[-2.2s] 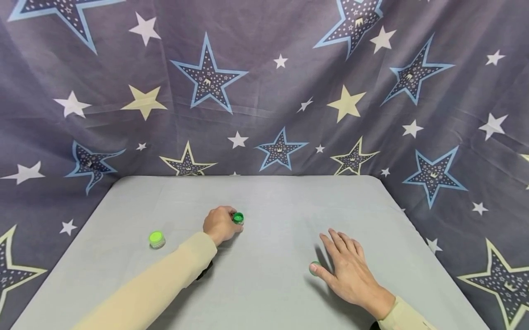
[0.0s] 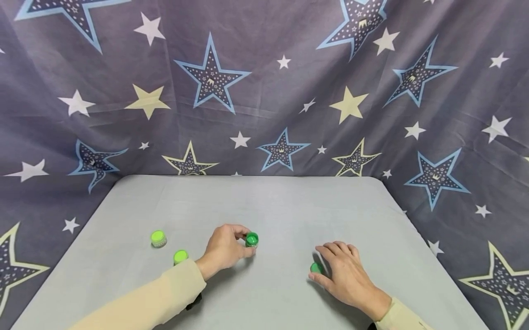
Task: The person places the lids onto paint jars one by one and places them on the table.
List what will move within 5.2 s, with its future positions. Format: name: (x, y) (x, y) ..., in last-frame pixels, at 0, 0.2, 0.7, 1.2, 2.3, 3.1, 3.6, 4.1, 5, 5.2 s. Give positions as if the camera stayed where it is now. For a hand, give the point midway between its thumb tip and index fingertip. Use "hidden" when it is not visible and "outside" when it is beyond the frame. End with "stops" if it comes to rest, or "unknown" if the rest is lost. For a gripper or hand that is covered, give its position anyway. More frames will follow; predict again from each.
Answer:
small green paint jar: (251, 240) (253, 244) (256, 253) (258, 258) (261, 267) (262, 267) (265, 269) (268, 268) (271, 270) (272, 271)
dark green jar lid: (316, 269) (316, 269) (316, 269) (317, 268) (311, 266) (305, 260) (296, 258) (288, 258) (278, 263) (276, 265)
left hand: (249, 243) (251, 248) (254, 257) (256, 262) (259, 270) (261, 271) (262, 271) (265, 271) (270, 272) (270, 273)
right hand: (306, 260) (305, 262) (306, 267) (307, 269) (303, 265) (296, 258) (286, 257) (279, 259) (268, 263) (266, 265)

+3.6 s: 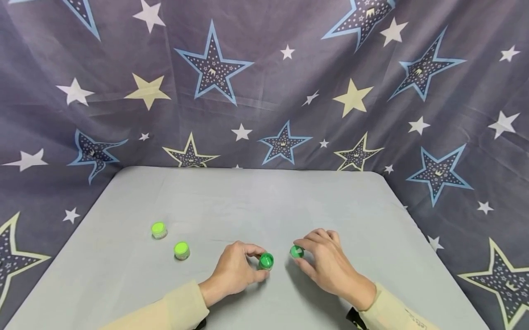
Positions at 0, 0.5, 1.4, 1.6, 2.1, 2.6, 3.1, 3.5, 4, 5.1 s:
dark green jar lid: (297, 252) (289, 253) (279, 257) (277, 259) stops
right hand: (287, 251) (279, 253) (269, 257) (267, 259) (265, 261) (265, 260) (265, 263) (267, 264) (266, 261) (266, 259)

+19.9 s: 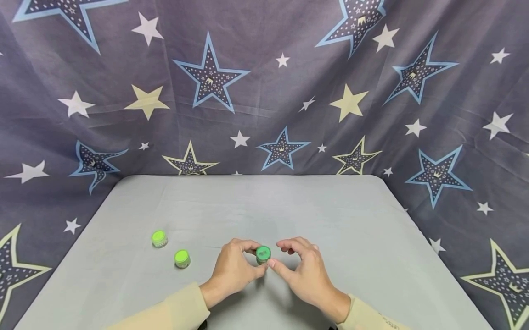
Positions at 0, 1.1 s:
small green paint jar: (263, 257) (237, 256)
dark green jar lid: (263, 252) (237, 253)
left hand: (260, 258) (233, 258)
right hand: (265, 253) (277, 252)

